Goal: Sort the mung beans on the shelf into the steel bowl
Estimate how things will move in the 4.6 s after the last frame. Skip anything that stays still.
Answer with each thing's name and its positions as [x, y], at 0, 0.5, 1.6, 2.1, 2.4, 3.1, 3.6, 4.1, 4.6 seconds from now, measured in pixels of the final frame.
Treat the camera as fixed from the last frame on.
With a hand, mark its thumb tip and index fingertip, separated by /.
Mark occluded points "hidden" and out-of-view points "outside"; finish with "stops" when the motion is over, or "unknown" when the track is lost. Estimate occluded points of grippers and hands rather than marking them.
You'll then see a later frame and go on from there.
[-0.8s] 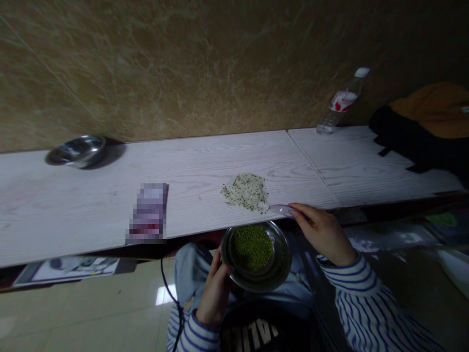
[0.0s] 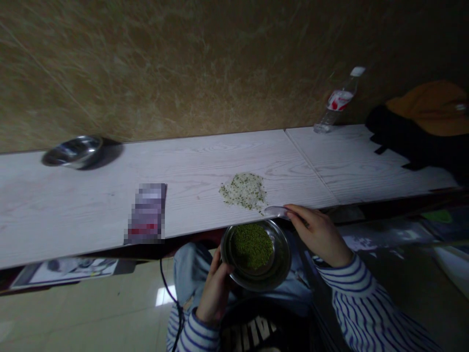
clear plastic scraper: [276, 211] [275, 212] [266, 211] [261, 203] [257, 202] [261, 195] [270, 206] [271, 209] [276, 214]
right hand: [291, 215]/[282, 208] [290, 215]/[282, 208] [279, 211]/[271, 205] [272, 203]/[265, 199] [267, 202]/[260, 198] [272, 198]/[265, 193] [284, 207]/[277, 201] [284, 211]/[276, 205] [290, 217]/[283, 210]

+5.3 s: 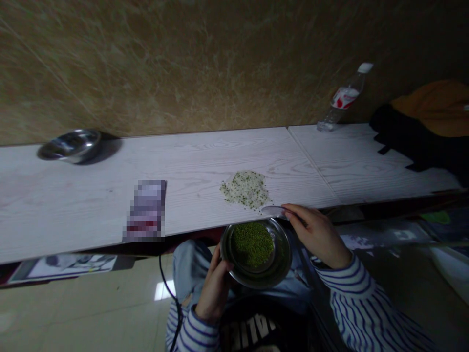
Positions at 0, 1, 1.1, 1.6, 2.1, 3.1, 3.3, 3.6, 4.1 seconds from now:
clear plastic scraper: [273, 210] [284, 203] [284, 205] [278, 211] [274, 207] [265, 208] [265, 211] [264, 210] [260, 215]
right hand: [289, 215]/[280, 208] [298, 207]/[292, 201] [296, 209]/[290, 202] [292, 214]/[285, 207] [289, 211]/[281, 204] [280, 210]/[270, 204] [280, 212]/[271, 206] [278, 211]/[269, 205] [275, 215]/[267, 209]

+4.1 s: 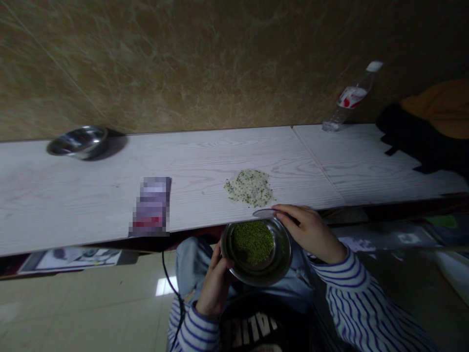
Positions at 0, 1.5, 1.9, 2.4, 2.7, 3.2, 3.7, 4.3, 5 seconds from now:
steel bowl holding mung beans: [256, 251] [254, 250] [255, 251] [257, 251] [254, 252] [234, 254] [206, 258] [188, 263] [206, 261]
clear plastic scraper: [265, 214] [263, 203] [269, 207] [274, 209] [272, 208] [259, 205] [227, 207] [181, 230] [228, 189]
left hand: [233, 259]/[228, 236] [231, 260]/[226, 236] [231, 259]/[227, 236] [232, 260]/[229, 236] [229, 259]/[225, 236] [210, 264]/[207, 241] [179, 278]/[175, 255] [157, 289]/[158, 260] [178, 279]/[176, 255]
right hand: [280, 214]/[271, 208] [277, 204]/[269, 198] [284, 210]/[275, 203] [287, 212]/[280, 205] [286, 212]/[279, 204] [271, 209]/[269, 201] [239, 208]/[235, 198] [173, 215]/[159, 206] [234, 183]/[229, 170]

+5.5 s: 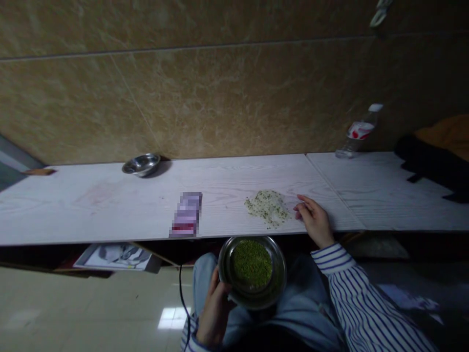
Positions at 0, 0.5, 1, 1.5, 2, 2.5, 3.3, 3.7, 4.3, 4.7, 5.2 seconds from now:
steel bowl holding mung beans: [252, 271] [274, 272] [282, 270] [278, 272] [278, 269] [280, 271] [282, 273] [282, 273] [280, 272] [281, 266] [274, 268]
clear plastic scraper: [291, 203] [293, 206] [293, 207] [291, 211] [283, 218] [281, 217] [280, 216] [278, 215] [276, 211] [282, 209] [280, 212]
left hand: [230, 280]/[225, 260] [252, 286]/[246, 261] [262, 283]/[253, 260] [259, 287]/[249, 263] [258, 283]/[249, 260] [259, 285]/[252, 261] [261, 288]/[253, 262] [261, 287]/[253, 263] [259, 284]/[251, 259] [261, 276]/[252, 253] [254, 278]/[245, 256]
right hand: [299, 205]/[296, 197] [301, 212]/[298, 199] [299, 212]/[297, 200] [299, 217]/[296, 206] [294, 223]/[289, 213] [292, 220]/[287, 210] [290, 222]/[285, 211] [289, 221]/[284, 210] [287, 215]/[282, 205] [293, 215]/[291, 204] [291, 220]/[287, 210]

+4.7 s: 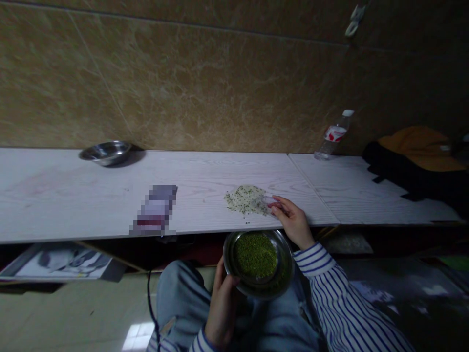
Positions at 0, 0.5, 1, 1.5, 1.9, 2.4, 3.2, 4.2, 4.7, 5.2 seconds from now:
steel bowl holding mung beans: [259, 263] [251, 265] [252, 265] [255, 265] [255, 265] [253, 265] [249, 264] [254, 262] [248, 265] [252, 268]
clear plastic scraper: [262, 202] [260, 205] [264, 213] [265, 220] [259, 217] [258, 216] [253, 217] [268, 214] [271, 230] [288, 231]
left hand: [236, 274]/[229, 251] [229, 277]/[221, 254] [230, 278]/[223, 254] [232, 276]/[224, 253] [232, 276]/[224, 252] [230, 275]/[223, 253] [227, 274]/[220, 250] [231, 273]/[224, 249] [226, 276]/[219, 252] [231, 279]/[224, 256]
right hand: [273, 209]/[271, 198] [271, 213]/[267, 203] [276, 220]/[271, 211] [277, 227]/[271, 217] [272, 224]/[265, 213] [269, 222]/[264, 212] [264, 219]/[258, 212] [278, 220]/[273, 211] [284, 235]/[277, 226] [300, 238]/[295, 228]

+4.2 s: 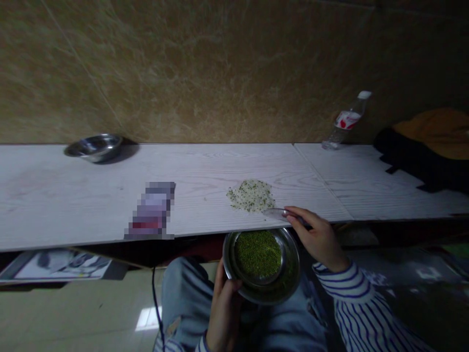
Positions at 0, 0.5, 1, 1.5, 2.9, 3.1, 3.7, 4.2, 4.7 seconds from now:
clear plastic scraper: [276, 212] [280, 230] [298, 231] [300, 221] [255, 195] [256, 188] [260, 192] [275, 194] [277, 199]
right hand: [288, 219]/[281, 209] [295, 236]/[286, 225] [313, 239]/[306, 227] [314, 230]/[310, 219] [266, 193]/[260, 190] [267, 186]/[262, 183] [271, 190]/[266, 188] [286, 197]/[281, 193] [291, 202]/[285, 197]

